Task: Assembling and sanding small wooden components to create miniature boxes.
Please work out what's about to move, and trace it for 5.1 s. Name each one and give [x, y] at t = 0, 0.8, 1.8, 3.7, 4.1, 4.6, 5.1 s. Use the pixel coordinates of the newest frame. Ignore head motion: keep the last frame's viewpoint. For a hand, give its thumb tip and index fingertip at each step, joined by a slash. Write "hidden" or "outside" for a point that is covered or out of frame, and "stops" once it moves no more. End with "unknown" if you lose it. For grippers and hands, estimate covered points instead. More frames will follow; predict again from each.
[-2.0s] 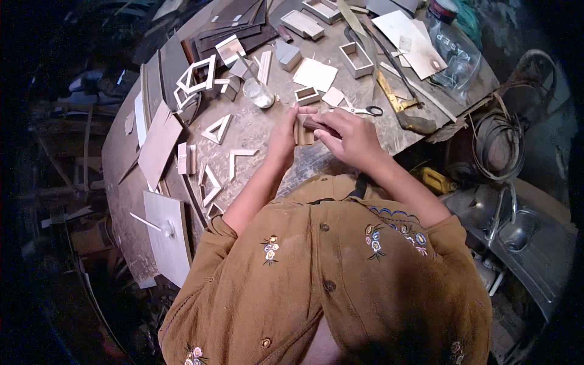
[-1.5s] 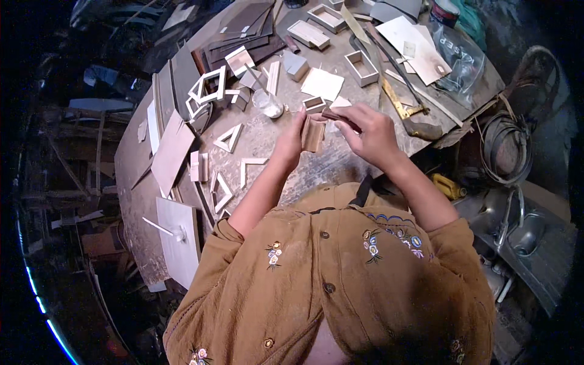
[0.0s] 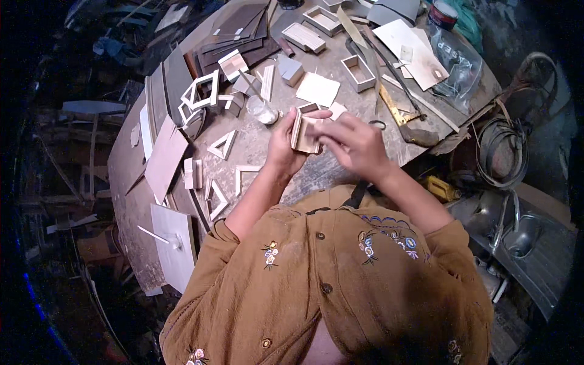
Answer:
dark brown sanding block: [321, 133] [343, 94] [313, 137] [331, 161] [330, 162] [329, 160] [327, 154]
tiny striped wooden box: [307, 133] [310, 134] [310, 143] [203, 152] stops
miniature wooden piece with patchwork panel and white ends: [233, 64] [233, 64] [233, 64] [233, 64] [238, 65] [221, 50] [213, 91]
left hand: [290, 106]/[326, 112] [319, 137]/[330, 117] [319, 147]/[318, 129] [233, 79]/[216, 72] [252, 64]/[219, 52] [219, 47]/[204, 43] [188, 95]/[215, 66]
right hand: [324, 139]/[316, 126] [340, 97]/[339, 83] [315, 140]/[307, 127] [331, 163]/[331, 159] [330, 165]/[328, 159] [328, 164]/[325, 158] [326, 158]/[325, 152]

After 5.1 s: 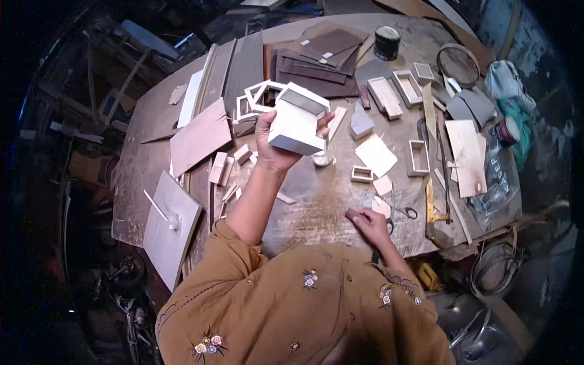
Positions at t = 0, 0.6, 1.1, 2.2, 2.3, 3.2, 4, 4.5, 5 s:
dark brown sanding block: [356, 215] [370, 224] [357, 233] [341, 236] [343, 232] [343, 253] [324, 234] [341, 226] [328, 250]
miniature wooden piece with patchwork panel and white ends: [298, 120] [323, 223] [331, 227] [330, 237] [330, 237] [336, 241] [330, 232] stops
left hand: [272, 109]/[307, 92] [326, 232]/[339, 195] [325, 224]/[326, 208] [333, 254]/[320, 221] [332, 255]/[319, 222] [326, 250]/[336, 218] [325, 252]/[319, 218] stops
right hand: [354, 218]/[355, 212] [368, 230]/[369, 225] [354, 241]/[359, 232] [337, 236]/[340, 231] [340, 233]/[341, 229] [341, 254]/[345, 247] [321, 236]/[321, 230] [337, 226]/[338, 221] [330, 251]/[330, 244]

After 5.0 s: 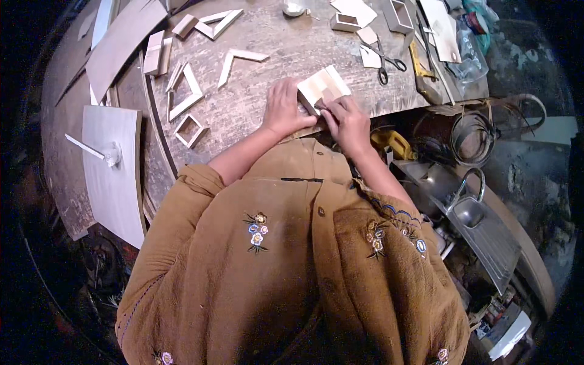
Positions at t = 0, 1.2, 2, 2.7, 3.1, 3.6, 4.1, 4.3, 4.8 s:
dark brown sanding block: [325, 108] [310, 87] [335, 99] [330, 106] [339, 85] [323, 83] [311, 84] [323, 68] [338, 96]
right hand: [327, 109]/[326, 100] [310, 87]/[308, 81] [334, 101]/[334, 94] [331, 109]/[331, 101] [339, 88]/[338, 81] [325, 85]/[323, 80] [313, 81]/[312, 76] [320, 70]/[320, 65] [337, 98]/[337, 92]

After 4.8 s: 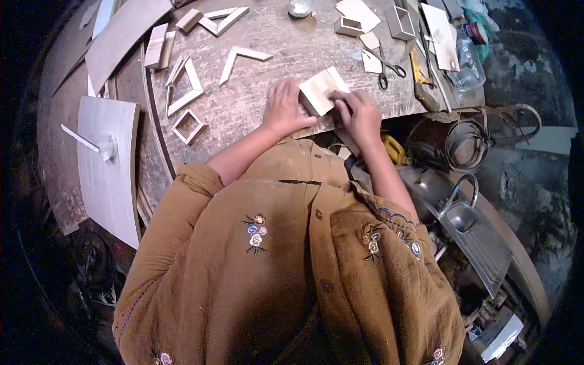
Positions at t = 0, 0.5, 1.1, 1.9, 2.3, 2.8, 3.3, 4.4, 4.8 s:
dark brown sanding block: [339, 99] [331, 110] [324, 93] [310, 83] [330, 93] [384, 111] [384, 88] [402, 53] [407, 53]
miniature wooden piece with patchwork panel and white ends: [323, 91] [324, 92] [319, 91] [312, 92] [317, 91] [311, 91] [352, 81] [374, 46] [387, 54]
left hand: [314, 118]/[301, 82] [314, 117]/[302, 82] [313, 116]/[302, 80] [313, 116]/[300, 82] [312, 118]/[297, 81] [310, 85]/[293, 80] [335, 88]/[339, 78] [369, 26]/[374, 35] [380, 26]/[384, 37]
right hand: [338, 102]/[338, 95] [333, 113]/[334, 106] [324, 96]/[323, 90] [310, 87]/[307, 81] [327, 99]/[325, 90] [383, 111]/[383, 107] [384, 89]/[381, 84] [400, 57]/[405, 47] [412, 51]/[401, 44]

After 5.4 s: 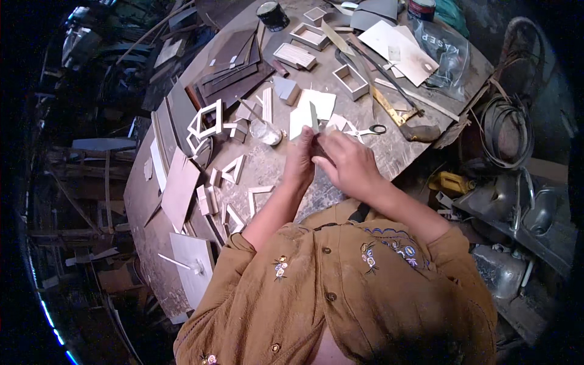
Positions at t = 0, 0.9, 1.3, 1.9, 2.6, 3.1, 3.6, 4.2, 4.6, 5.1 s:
dark brown sanding block: [320, 148] [355, 106] [329, 152] [349, 157] [322, 174] [325, 175] [321, 174] [321, 160] [329, 152] [331, 164]
miniature wooden piece with patchwork panel and white ends: [305, 123] [315, 146] [316, 141] [330, 168] [328, 170] [327, 167] [324, 169] [330, 172] stops
left hand: [304, 126]/[314, 118] [281, 138]/[313, 115] [314, 154]/[314, 113] [337, 189]/[322, 144] [329, 183]/[311, 155] stops
right hand: [322, 157]/[321, 135] [354, 114]/[347, 95] [335, 161]/[322, 141] [352, 163]/[348, 152] [326, 178]/[320, 174] [331, 178]/[322, 173] [320, 177]/[320, 172] [321, 163]/[320, 157] [325, 155]/[325, 148] [329, 167]/[329, 160]

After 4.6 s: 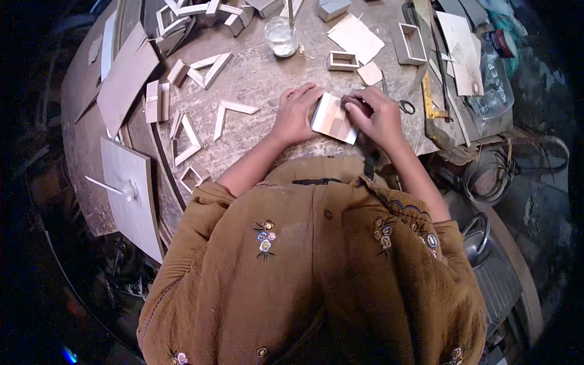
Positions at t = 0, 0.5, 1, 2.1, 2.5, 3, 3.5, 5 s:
dark brown sanding block: [354, 104] [349, 118] [361, 111] [357, 79] [409, 115] [386, 123] [387, 123] [350, 120]
miniature wooden piece with patchwork panel and white ends: [336, 119] [334, 114] [336, 113] [335, 112] [334, 110] [342, 105] [338, 104] [343, 109]
left hand: [326, 126]/[322, 91] [327, 126]/[321, 88] [328, 126]/[325, 91] [326, 127]/[319, 89] [331, 116]/[329, 79] [336, 116]/[327, 105] [329, 124]/[333, 83] [338, 136]/[331, 120]
right hand: [349, 106]/[351, 96] [345, 120]/[348, 112] [354, 116]/[356, 109] [354, 83]/[357, 76] [401, 115]/[407, 110] [379, 124]/[384, 117] [380, 124]/[386, 117] [347, 125]/[353, 116]

